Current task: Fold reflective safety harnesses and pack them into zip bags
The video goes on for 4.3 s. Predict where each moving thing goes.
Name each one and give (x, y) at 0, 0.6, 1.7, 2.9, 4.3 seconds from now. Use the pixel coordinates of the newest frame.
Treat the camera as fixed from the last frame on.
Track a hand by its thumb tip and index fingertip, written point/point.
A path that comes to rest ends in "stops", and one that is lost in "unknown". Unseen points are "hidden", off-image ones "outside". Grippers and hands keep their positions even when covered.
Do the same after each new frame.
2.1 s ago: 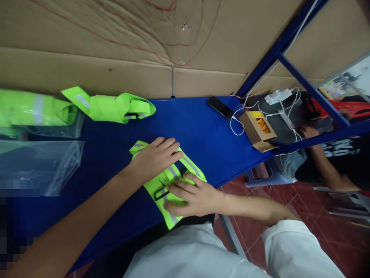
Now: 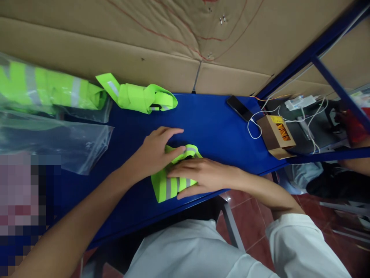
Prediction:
neon yellow reflective harness: (175, 174) (166, 162) (177, 151) (192, 130) (184, 143)
clear plastic zip bag: (69, 144) (69, 144) (69, 144) (64, 138) (132, 143)
left hand: (184, 146)/(184, 132) (174, 175)/(153, 145) (181, 157)/(173, 139) (96, 144)/(73, 134) (166, 158)/(169, 128)
right hand: (178, 199)/(169, 178) (170, 175)/(171, 173) (203, 114)/(185, 117) (189, 134)/(190, 124) (182, 144)/(179, 137)

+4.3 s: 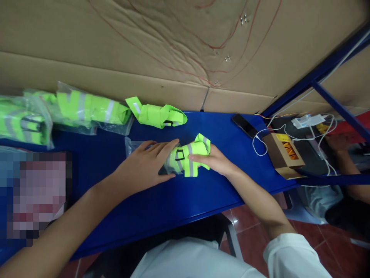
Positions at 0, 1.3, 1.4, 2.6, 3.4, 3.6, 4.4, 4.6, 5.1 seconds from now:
neon yellow reflective harness: (190, 157) (191, 163) (191, 163) (180, 164) (148, 167) (171, 166) (169, 160) (170, 169) (174, 181)
clear plastic zip bag: (145, 154) (152, 160) (152, 161) (154, 166) (158, 167) (160, 163) (170, 157) (172, 165) (172, 178)
left hand: (173, 170)/(178, 143) (183, 171)/(187, 149) (186, 172)/(188, 149) (179, 170)/(183, 149) (182, 167)/(189, 154) (179, 161)/(178, 143) (182, 170)/(174, 138) (183, 174)/(184, 155) (168, 175)/(173, 159)
right hand: (188, 158)/(186, 151) (184, 170)/(192, 151) (183, 171)/(192, 151) (182, 171)/(183, 167) (181, 174)/(182, 174) (187, 167)/(181, 158) (193, 176)/(181, 171) (192, 186)/(183, 182) (197, 171)/(198, 152)

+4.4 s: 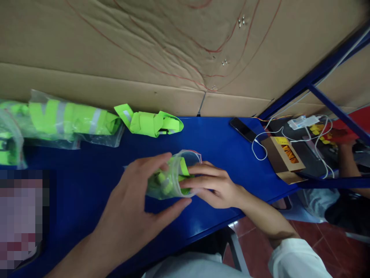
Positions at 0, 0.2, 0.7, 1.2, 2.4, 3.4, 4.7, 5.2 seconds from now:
neon yellow reflective harness: (166, 178) (168, 187) (173, 202) (167, 207) (173, 215) (178, 220) (178, 213) (179, 220)
clear plastic zip bag: (168, 176) (170, 184) (169, 202) (165, 207) (171, 214) (175, 220) (176, 212) (176, 219)
left hand: (182, 189)/(171, 152) (183, 192)/(183, 169) (165, 195)/(171, 174) (166, 176)/(164, 176) (172, 178)/(173, 178) (177, 181)/(179, 182) (170, 174)/(172, 175) (176, 184)/(175, 183)
right hand: (194, 194)/(181, 189) (194, 207)/(183, 203) (198, 188)/(200, 167) (193, 179)/(199, 181) (187, 177)/(191, 179) (183, 182)/(185, 182) (191, 174)/(189, 174) (184, 180)/(185, 182)

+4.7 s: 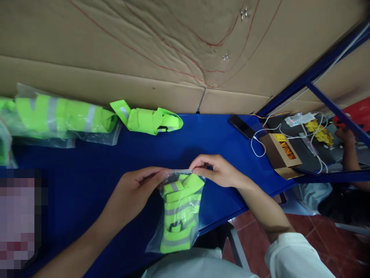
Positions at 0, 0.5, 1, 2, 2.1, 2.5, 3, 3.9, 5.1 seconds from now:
neon yellow reflective harness: (180, 211) (181, 218) (181, 225) (175, 212) (175, 210) (173, 210) (176, 203) (186, 160) hidden
clear plastic zip bag: (178, 210) (178, 217) (178, 224) (173, 209) (173, 208) (171, 208) (174, 202) (185, 156) hidden
neon yellow reflective harness: (149, 120) (149, 120) (149, 120) (149, 120) (149, 120) (149, 120) (149, 120) (149, 120) (213, 128)
left hand: (171, 172)/(172, 173) (177, 182)/(176, 181) (179, 185)/(178, 187) (167, 172)/(169, 169) (167, 171)/(168, 168) (166, 168)/(170, 168) (165, 166)/(171, 167) (172, 177)/(163, 148) unknown
right hand: (192, 172)/(190, 172) (185, 178)/(186, 180) (182, 186)/(184, 185) (195, 174)/(194, 173) (194, 172)/(195, 173) (193, 172)/(193, 173) (195, 167)/(194, 167) (190, 165)/(190, 147) (212, 140)/(218, 121)

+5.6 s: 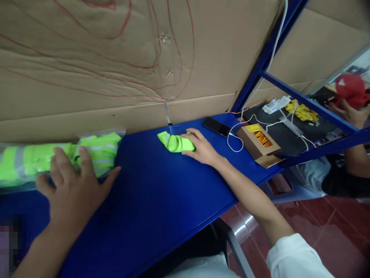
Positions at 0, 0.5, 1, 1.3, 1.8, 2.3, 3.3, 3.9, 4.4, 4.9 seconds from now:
neon yellow reflective harness: (177, 142) (165, 161) (154, 181) (155, 192) (144, 196) (158, 173) (179, 160) (174, 157) (157, 172) (165, 168)
left hand: (124, 168)/(88, 146) (145, 199)/(130, 168) (137, 181)/(139, 166) (144, 193)/(152, 176) (139, 188)/(145, 179) (127, 184)/(128, 168) (142, 187)/(145, 170) (130, 189)/(134, 173) (130, 187)/(128, 169) (124, 186)/(120, 167)
right hand: (182, 154)/(181, 137) (166, 161)/(166, 152) (160, 164)/(156, 172) (156, 173)/(151, 173) (151, 194)/(153, 164) (168, 157)/(160, 158) (197, 140)/(181, 147) (210, 124)/(201, 124) (189, 137)/(195, 146) (160, 182)/(163, 178)

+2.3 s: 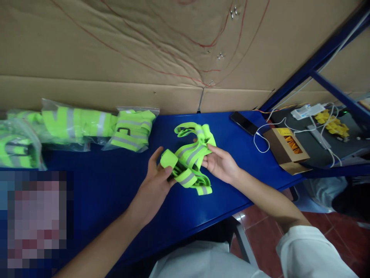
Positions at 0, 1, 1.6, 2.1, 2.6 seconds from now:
neon yellow reflective harness: (190, 158) (212, 150) (207, 145) (187, 156) (196, 154)
left hand: (171, 163)/(163, 147) (183, 169)/(176, 153) (173, 168)/(170, 154) (170, 166)/(163, 149) (163, 164)/(156, 145)
right hand: (206, 144)/(195, 144) (242, 133)/(220, 137) (251, 119)/(240, 118) (228, 129)/(228, 138) (196, 167)/(197, 164)

